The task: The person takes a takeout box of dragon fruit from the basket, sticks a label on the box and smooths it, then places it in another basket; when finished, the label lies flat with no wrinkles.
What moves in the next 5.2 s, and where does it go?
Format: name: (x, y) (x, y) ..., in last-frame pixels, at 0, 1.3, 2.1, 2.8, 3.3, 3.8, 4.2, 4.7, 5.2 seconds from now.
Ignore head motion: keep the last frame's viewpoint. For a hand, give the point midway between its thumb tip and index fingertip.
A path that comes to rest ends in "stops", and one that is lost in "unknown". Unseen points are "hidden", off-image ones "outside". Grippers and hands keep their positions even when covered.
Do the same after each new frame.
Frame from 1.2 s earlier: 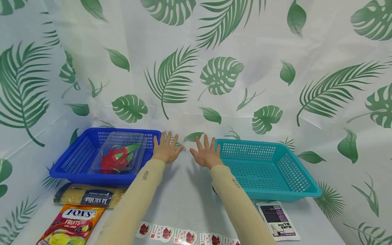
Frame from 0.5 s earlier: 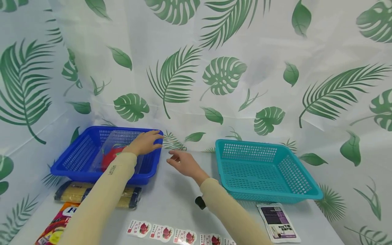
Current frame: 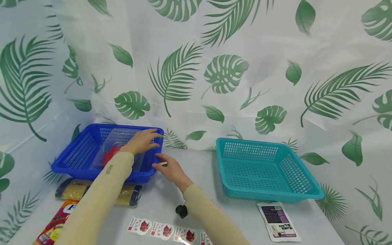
clear plastic takeout box with dragon fruit: (118, 151) (124, 152) (130, 151) (131, 151) (131, 151) (130, 149) (132, 140) (139, 137) (147, 135)
left hand: (167, 141) (121, 145) (131, 144) (131, 144) (130, 145) (128, 141) (129, 131) (136, 125) (144, 124)
right hand: (161, 159) (161, 159) (161, 159) (161, 158) (161, 158) (161, 158) (165, 157) (178, 150) (183, 135)

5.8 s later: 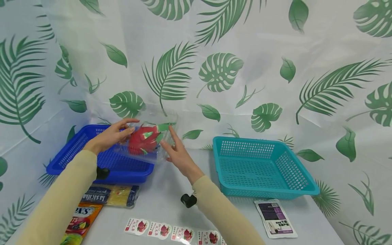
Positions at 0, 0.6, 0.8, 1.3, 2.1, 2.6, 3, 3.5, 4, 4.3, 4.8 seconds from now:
clear plastic takeout box with dragon fruit: (147, 138) (150, 138) (152, 140) (159, 142) (172, 152) (179, 159) (182, 167) (181, 176) (182, 181) stops
left hand: (144, 125) (146, 125) (148, 126) (149, 126) (161, 140) (171, 152) (175, 162) (176, 169) (176, 174) stops
right hand: (173, 133) (175, 132) (177, 134) (186, 138) (199, 146) (207, 153) (209, 160) (207, 167) (206, 173) stops

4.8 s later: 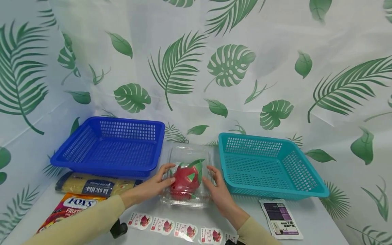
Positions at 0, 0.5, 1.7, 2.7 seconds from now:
left hand: (182, 171) (182, 171) (181, 170) (173, 211)
right hand: (212, 171) (212, 171) (214, 171) (236, 206)

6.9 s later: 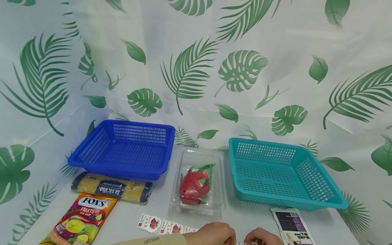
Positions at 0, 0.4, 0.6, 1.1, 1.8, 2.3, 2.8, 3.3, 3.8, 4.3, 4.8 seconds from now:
dragon fruit label sticker: (242, 244) (242, 244) (242, 243) (241, 243) (247, 240) (246, 240) (246, 226) (232, 186) (226, 179) (215, 172) (206, 171)
left hand: outside outside (237, 244) (248, 243) (247, 238) (247, 240) (247, 221) (234, 185) (227, 178) (217, 172) (209, 171)

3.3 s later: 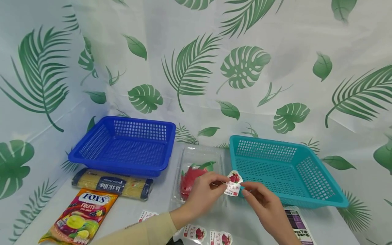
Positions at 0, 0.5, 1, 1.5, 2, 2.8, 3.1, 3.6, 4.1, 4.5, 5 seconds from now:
dragon fruit label sticker: (233, 184) (227, 177) (216, 169) (207, 169) (204, 168) (204, 170) stops
left hand: (235, 183) (228, 176) (218, 170) (210, 169) stops
right hand: (249, 185) (236, 176) (226, 170) (217, 169) (214, 169) stops

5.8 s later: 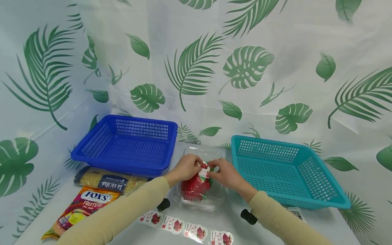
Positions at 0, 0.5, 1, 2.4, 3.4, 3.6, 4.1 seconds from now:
left hand: (207, 167) (208, 167) (209, 166) (208, 169) (208, 169) (207, 170) (197, 177)
right hand: (213, 169) (213, 169) (213, 170) (215, 173) (216, 175) (218, 176) (223, 183)

